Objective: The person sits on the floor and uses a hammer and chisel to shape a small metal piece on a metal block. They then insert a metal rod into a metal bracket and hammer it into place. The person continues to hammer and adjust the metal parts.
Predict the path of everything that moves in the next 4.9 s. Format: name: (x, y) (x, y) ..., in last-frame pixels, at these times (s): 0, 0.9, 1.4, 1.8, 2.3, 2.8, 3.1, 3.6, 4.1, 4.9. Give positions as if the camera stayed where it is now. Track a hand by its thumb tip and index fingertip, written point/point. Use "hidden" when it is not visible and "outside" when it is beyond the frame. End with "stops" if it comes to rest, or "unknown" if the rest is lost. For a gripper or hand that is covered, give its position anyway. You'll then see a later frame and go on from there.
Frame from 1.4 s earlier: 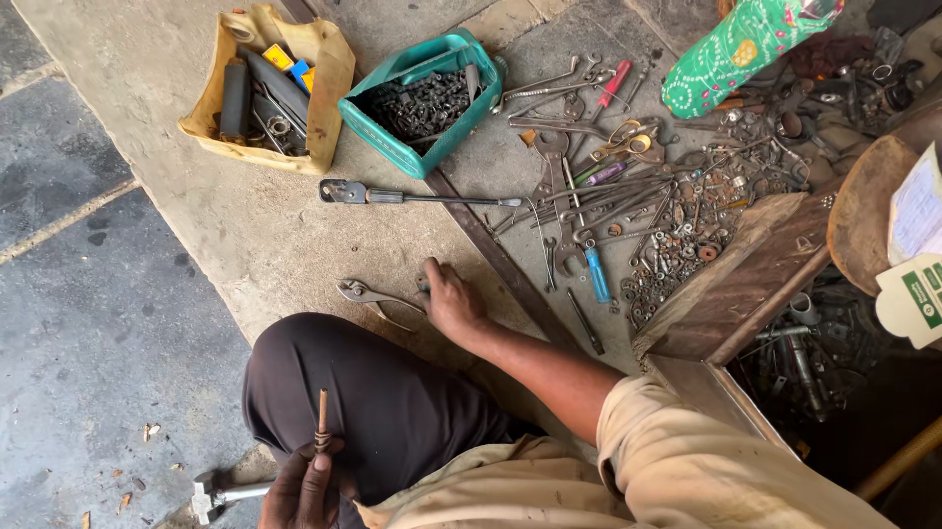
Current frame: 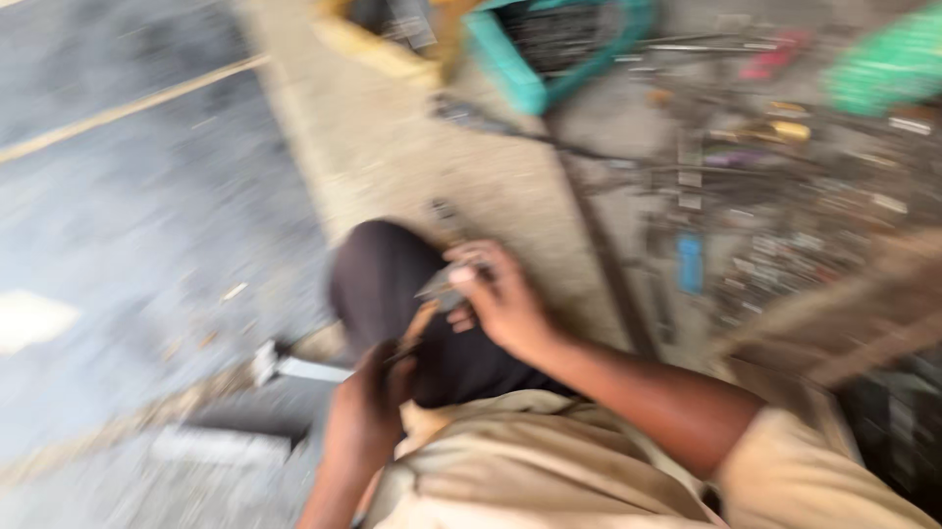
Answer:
metal rod with coil spring: (408, 341) (413, 348) (410, 354) (402, 347) (427, 343) (428, 344) (427, 345) (427, 351) (424, 354) (406, 367)
rusty metal bracket with holes: (449, 285) (428, 311) (418, 322) (404, 311) (368, 251) (364, 247) (365, 252) (361, 254) (353, 257) (226, 256)
left hand: (403, 364)/(396, 350) (421, 352)/(402, 322) (423, 352)/(419, 334) (413, 339)/(404, 330) (411, 288)/(412, 279) (412, 291)/(413, 284) (405, 290)/(412, 289) (383, 279)/(404, 291) (377, 283)/(398, 273) (266, 295)/(289, 294)
right hand: (457, 277)/(451, 258) (439, 296)/(421, 283) (434, 306)/(421, 293) (416, 291)/(400, 275) (350, 243)/(338, 230) (342, 234)/(334, 222) (346, 240)/(338, 226) (342, 247)/(326, 231) (332, 254)/(317, 238) (596, 146)/(596, 142)

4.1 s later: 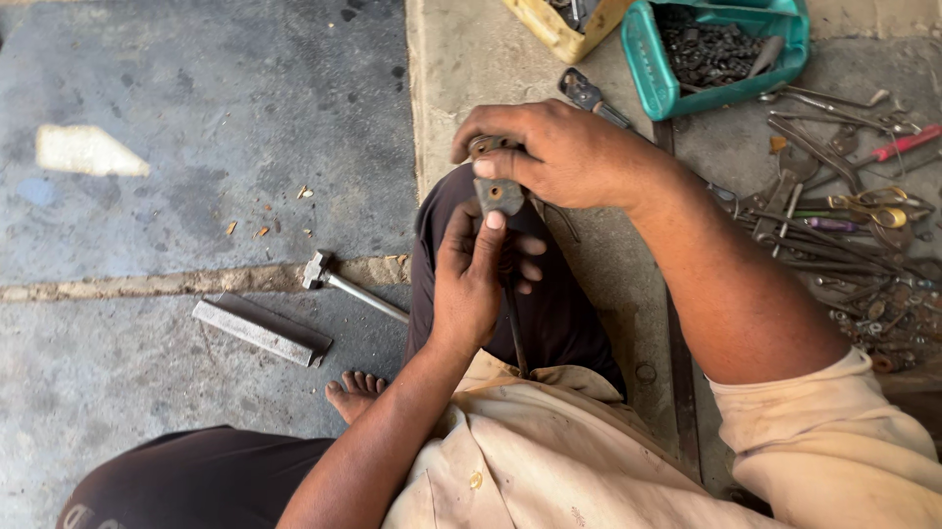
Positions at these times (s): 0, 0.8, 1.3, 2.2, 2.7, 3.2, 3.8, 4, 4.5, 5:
metal rod with coil spring: (511, 297) (477, 308) (460, 313) hidden hidden hidden hidden hidden hidden hidden
rusty metal bracket with holes: (497, 178) (384, 140) (471, 221) (467, 210) (459, 218) (455, 221) (451, 227) (473, 226) stops
left hand: (494, 215)/(508, 214) (399, 188)/(412, 196) (459, 249)/(461, 251) (453, 245)/(449, 247) (452, 267)/(452, 265) (443, 259)/(454, 261) (441, 291)/(445, 262) (457, 265)/(458, 266) (467, 250)/(464, 269) (461, 249)/(455, 263)
right hand: (474, 170)/(460, 152) (698, 171)/(699, 166) (636, 169)/(640, 163) (466, 235)/(461, 218) (467, 265)/(463, 236) (464, 268)/(471, 252) (478, 265)/(486, 257) (498, 234)/(500, 222) (484, 236)/(485, 221) (468, 250)/(472, 233)

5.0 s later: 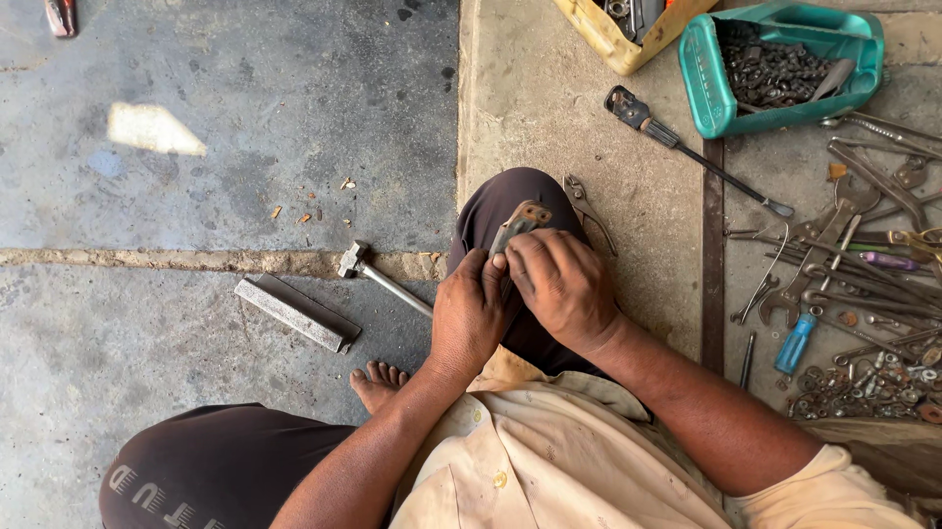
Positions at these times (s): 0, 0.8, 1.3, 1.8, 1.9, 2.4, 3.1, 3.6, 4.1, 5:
metal rod with coil spring: hidden hidden hidden hidden hidden hidden (364, 391) (317, 456) stops
rusty metal bracket with holes: (520, 228) (520, 228) (526, 235) (526, 233) (518, 228) (512, 226) (387, 347) hidden hidden hidden
small metal pin: (528, 227) (543, 205) (538, 210) (539, 205) (556, 199) (578, 189) hidden hidden hidden hidden
small steel hammer: (384, 281) (384, 281) (384, 281) (384, 281) (384, 281) (384, 281) (384, 281) (384, 281) (370, 273) (347, 260)
left hand: (501, 254)/(492, 268) (503, 255)/(498, 267) (508, 259)/(512, 264) (510, 258)/(516, 272) (505, 255)/(514, 271) (497, 252)/(507, 272) (387, 363)/(383, 367) (345, 383)/(346, 389) (304, 319)/(306, 318) (305, 309)/(300, 306)
right hand: (509, 256)/(515, 240) (552, 210)/(555, 198) (545, 214)/(553, 202) (552, 203)/(556, 194) (564, 199)/(565, 192) (597, 187)/(573, 199) (373, 266)/(359, 264) (331, 306)/(328, 303) (305, 304)/(311, 297) (342, 259)/(357, 248)

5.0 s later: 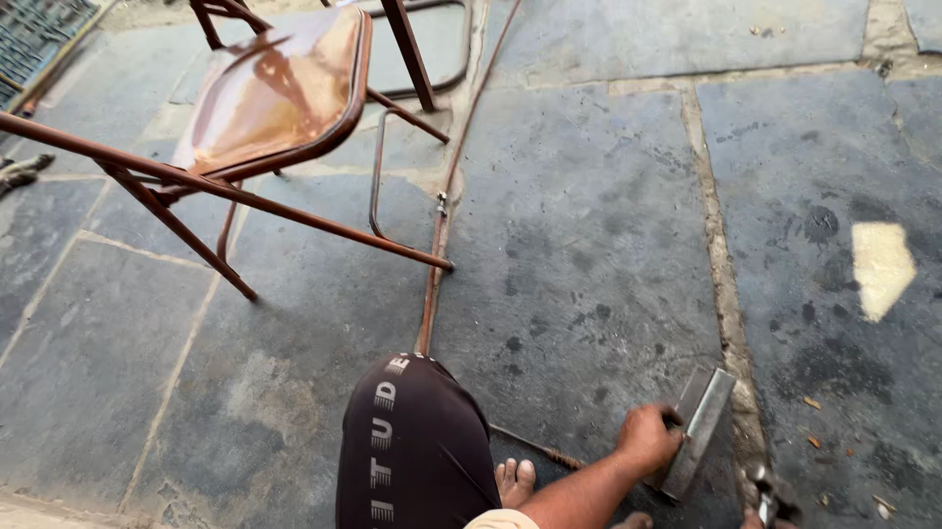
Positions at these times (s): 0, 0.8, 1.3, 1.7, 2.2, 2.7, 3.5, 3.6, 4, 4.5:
small steel hammer: (767, 504) (733, 474) (723, 472) (724, 476) (720, 484) (726, 477) (740, 483) (742, 483) (743, 482) (736, 486)
left hand: (683, 432)/(683, 423) (688, 442)/(685, 437) (686, 440)/(683, 435) (686, 450)/(681, 442) stops
right hand: (741, 467)/(752, 483) (713, 494)/(735, 487) (714, 491)/(737, 489) (712, 495)/(731, 495) (703, 501)/(725, 501) (710, 498)/(727, 503) (720, 501)/(739, 502) (718, 499)/(737, 497) (722, 506)/(738, 509) (714, 504)/(743, 498)

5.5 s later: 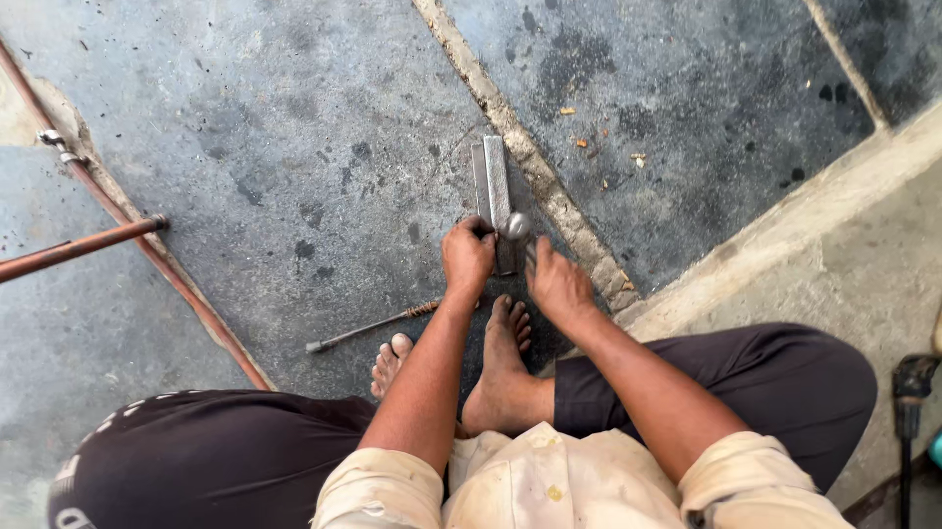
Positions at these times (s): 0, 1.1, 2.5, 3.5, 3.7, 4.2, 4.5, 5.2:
small steel hammer: (527, 242) (535, 211) (544, 204) (542, 216) (531, 239) (532, 237) (527, 244) (524, 245)
right hand: (527, 254)/(541, 243) (531, 213)/(535, 201) (533, 216)/(545, 199) (542, 237)/(554, 224) (534, 250)/(547, 234) (535, 254)/(548, 239) (533, 254)/(547, 235) (529, 266)/(544, 249)

